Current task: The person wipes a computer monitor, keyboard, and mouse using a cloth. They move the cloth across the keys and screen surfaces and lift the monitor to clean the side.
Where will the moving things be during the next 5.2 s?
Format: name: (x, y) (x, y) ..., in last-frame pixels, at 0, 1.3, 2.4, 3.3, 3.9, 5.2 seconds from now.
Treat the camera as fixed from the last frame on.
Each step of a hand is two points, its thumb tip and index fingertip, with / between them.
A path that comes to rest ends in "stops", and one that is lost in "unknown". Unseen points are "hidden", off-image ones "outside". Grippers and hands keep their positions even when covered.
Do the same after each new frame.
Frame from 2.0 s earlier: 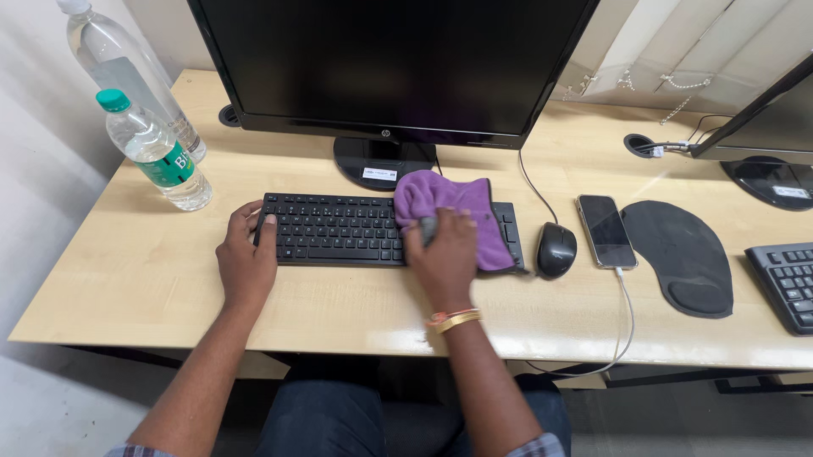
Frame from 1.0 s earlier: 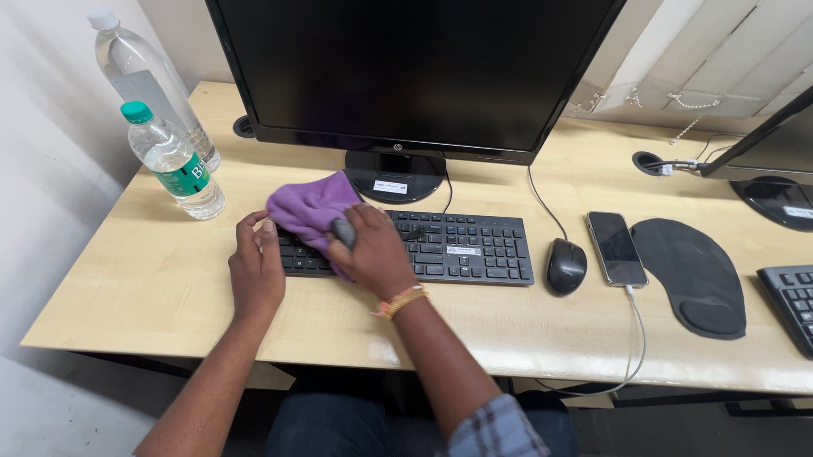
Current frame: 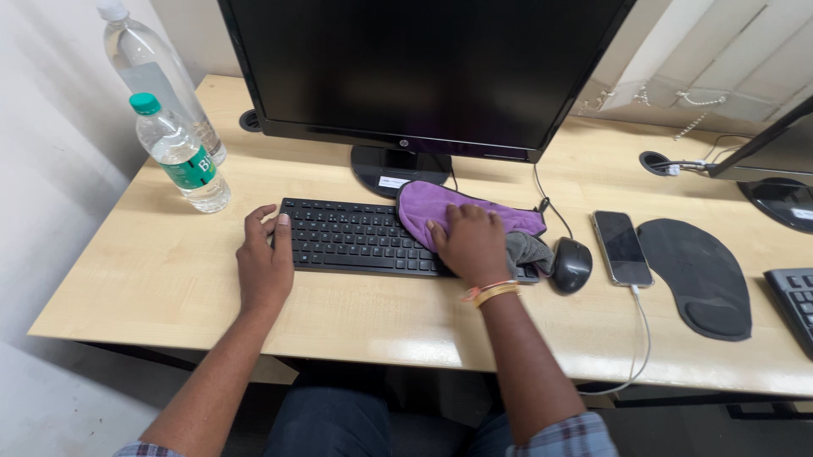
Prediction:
purple and grey cloth: (470, 226) (384, 214) (533, 243) (540, 236) (531, 260) (507, 270)
left hand: (283, 219)/(272, 211) (275, 240)/(263, 203) (278, 235)/(271, 205) stops
right hand: (434, 225)/(452, 207) (313, 218)/(318, 196) (492, 236)/(504, 241) (506, 225)/(514, 236) (480, 261)/(491, 261) (432, 227)/(444, 225)

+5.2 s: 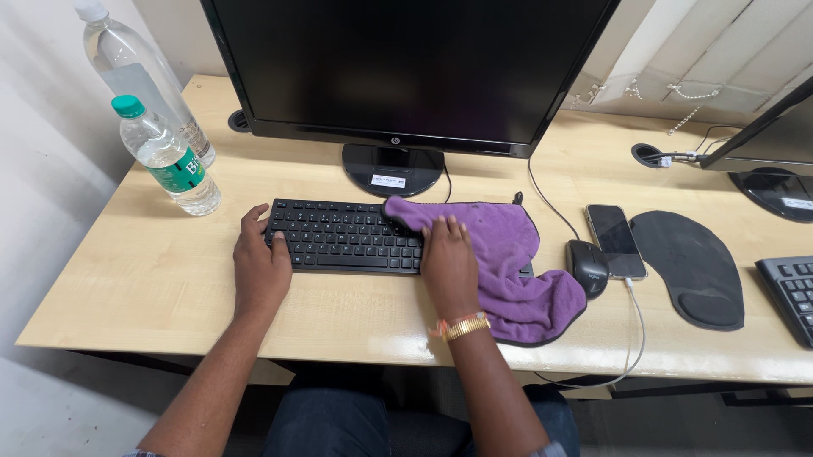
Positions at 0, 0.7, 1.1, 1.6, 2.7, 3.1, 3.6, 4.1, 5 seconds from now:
purple and grey cloth: (502, 267) (545, 297) (537, 298) (537, 283) (591, 303) (605, 265) (568, 252) (467, 235) (518, 242)
black wired mouse: (588, 267) (588, 267) (588, 267) (588, 267) (587, 258) (597, 221) stops
smartphone with white cable: (616, 241) (616, 241) (616, 241) (616, 241) (616, 241) (639, 240) stops
black mouse pad with wrist rest: (690, 268) (690, 268) (690, 268) (690, 268) (690, 268) (706, 277) stops
right hand: (426, 225)/(438, 223) (504, 298)/(517, 300) (473, 276)/(487, 269) (468, 223)/(479, 226) (550, 274)/(553, 258) (576, 234)/(575, 227) (511, 219)/(516, 208) (391, 215)/(392, 206) (468, 229)/(451, 204)

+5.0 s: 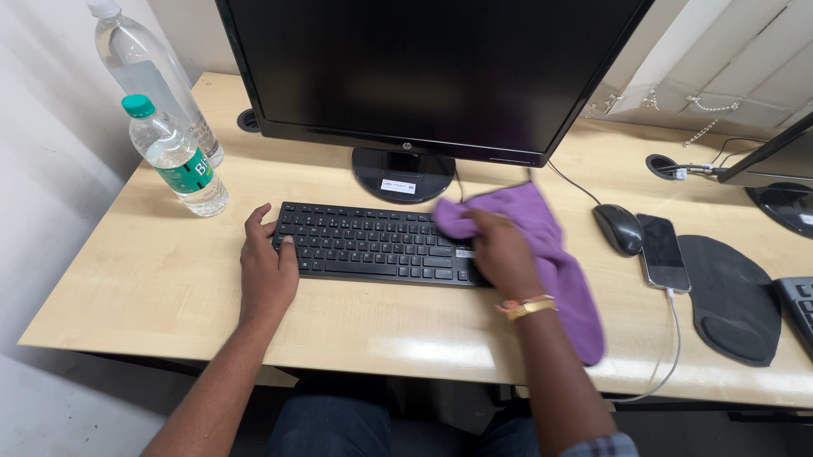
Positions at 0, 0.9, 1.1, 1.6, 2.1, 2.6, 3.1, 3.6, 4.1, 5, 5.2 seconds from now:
purple and grey cloth: (533, 251) (376, 235) (376, 234) (396, 239) (383, 240) (418, 255) (599, 290) (608, 287) (588, 271) stops
black keyboard with white sticker: (406, 246) (401, 249) (400, 248) (403, 247) (408, 244) (405, 245) (409, 244) (410, 234) (416, 216) stops
left hand: (285, 240)/(266, 207) (261, 222)/(245, 201) (261, 221)/(243, 200) (262, 223)/(245, 202) (255, 222)/(253, 206) (252, 220)/(260, 206) (263, 220)/(265, 209) (274, 189)/(291, 207) (256, 182)/(282, 186) (257, 185)/(291, 182) (254, 187)/(292, 184)
right hand: (482, 236)/(465, 210) (273, 224)/(274, 210) (274, 230)/(274, 212) (323, 251)/(316, 237) (284, 256)/(275, 235) (380, 303)/(348, 290) (550, 307)/(540, 274) (543, 232)/(537, 229) (562, 229)/(559, 215) (558, 236)/(555, 214) (557, 235)/(548, 210)

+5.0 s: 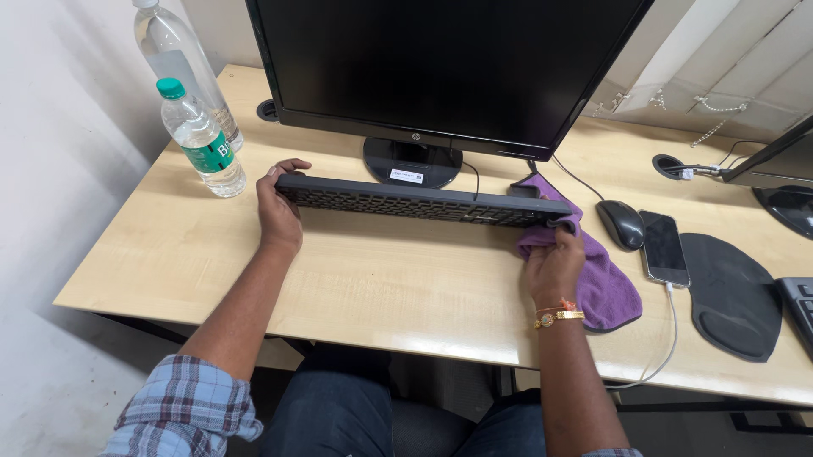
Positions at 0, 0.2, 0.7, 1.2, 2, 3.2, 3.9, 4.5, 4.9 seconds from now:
purple and grey cloth: (587, 260) (588, 261) (588, 260) (579, 255) (602, 276) (447, 231) (628, 315) (627, 352) (706, 452)
black keyboard with white sticker: (422, 203) (423, 202) (422, 200) (451, 174) (423, 172) (418, 160) (398, 211) (392, 225) (394, 226)
left hand: (271, 169)/(303, 168) (268, 170)/(304, 169) (270, 167)/(306, 168) (277, 140)/(322, 125) (265, 144)/(301, 165) (243, 131)/(279, 145) (255, 171)/(282, 189) (272, 173)/(292, 197) (272, 174)/(291, 201)
right hand: (561, 228)/(558, 207) (559, 227)/(551, 202) (556, 229)/(553, 200) (594, 207)/(595, 189) (643, 260)/(648, 251) (366, 221)/(385, 206) (561, 265)/(589, 265) (623, 361)/(621, 340) (715, 395)/(724, 392)

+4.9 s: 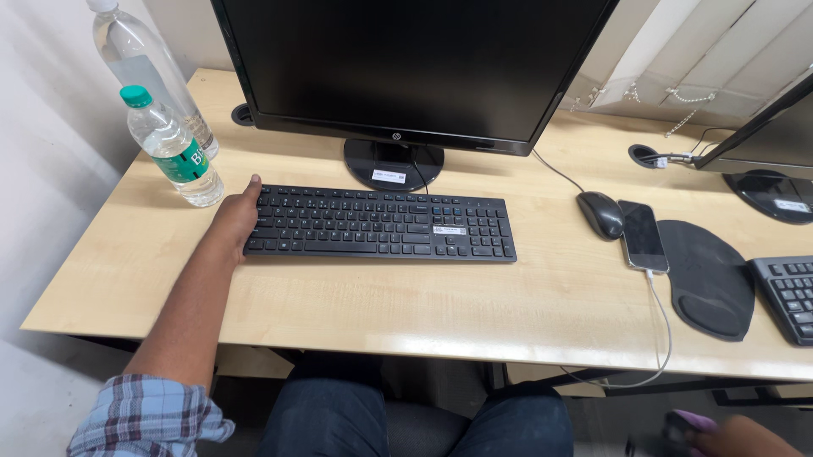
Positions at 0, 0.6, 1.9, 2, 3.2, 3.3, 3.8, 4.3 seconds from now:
purple and grey cloth: (686, 429) (613, 213) (456, 184) (423, 179) (390, 168) (384, 166) (385, 162) (424, 171)
black keyboard with white sticker: (379, 225) (387, 224) stops
left hand: (253, 178)/(273, 204) (228, 181)/(241, 178) (269, 191)/(265, 186) (271, 190)/(266, 185) (277, 188)/(269, 186) stops
right hand: (692, 374)/(701, 371) (649, 206)/(631, 210) (459, 170)/(458, 175) (409, 169)/(408, 172) (351, 169)/(357, 144) (338, 165)/(355, 160) (341, 158)/(353, 147) (395, 162)/(413, 156)

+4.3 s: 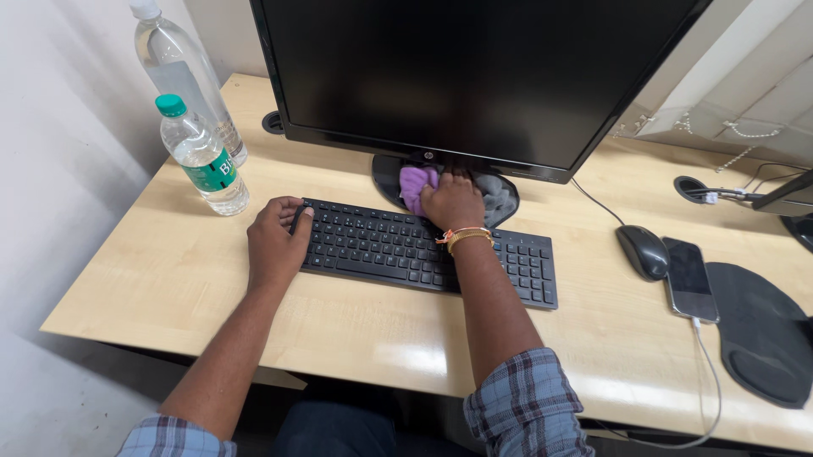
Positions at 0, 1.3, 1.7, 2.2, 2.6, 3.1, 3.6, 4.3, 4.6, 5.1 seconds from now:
purple and grey cloth: (457, 194) (415, 186) (406, 181) (475, 197) (511, 248) (417, 232) (424, 242) (420, 268) (416, 254) (405, 262)
right hand: (428, 184)/(446, 178) (386, 187)/(379, 164) (361, 170)/(373, 170) (466, 195)/(463, 182) (464, 230)/(463, 223) (378, 230)/(390, 222) (378, 236)/(394, 228) (361, 264)/(387, 249) (357, 246)/(381, 236) (344, 255)/(370, 239)

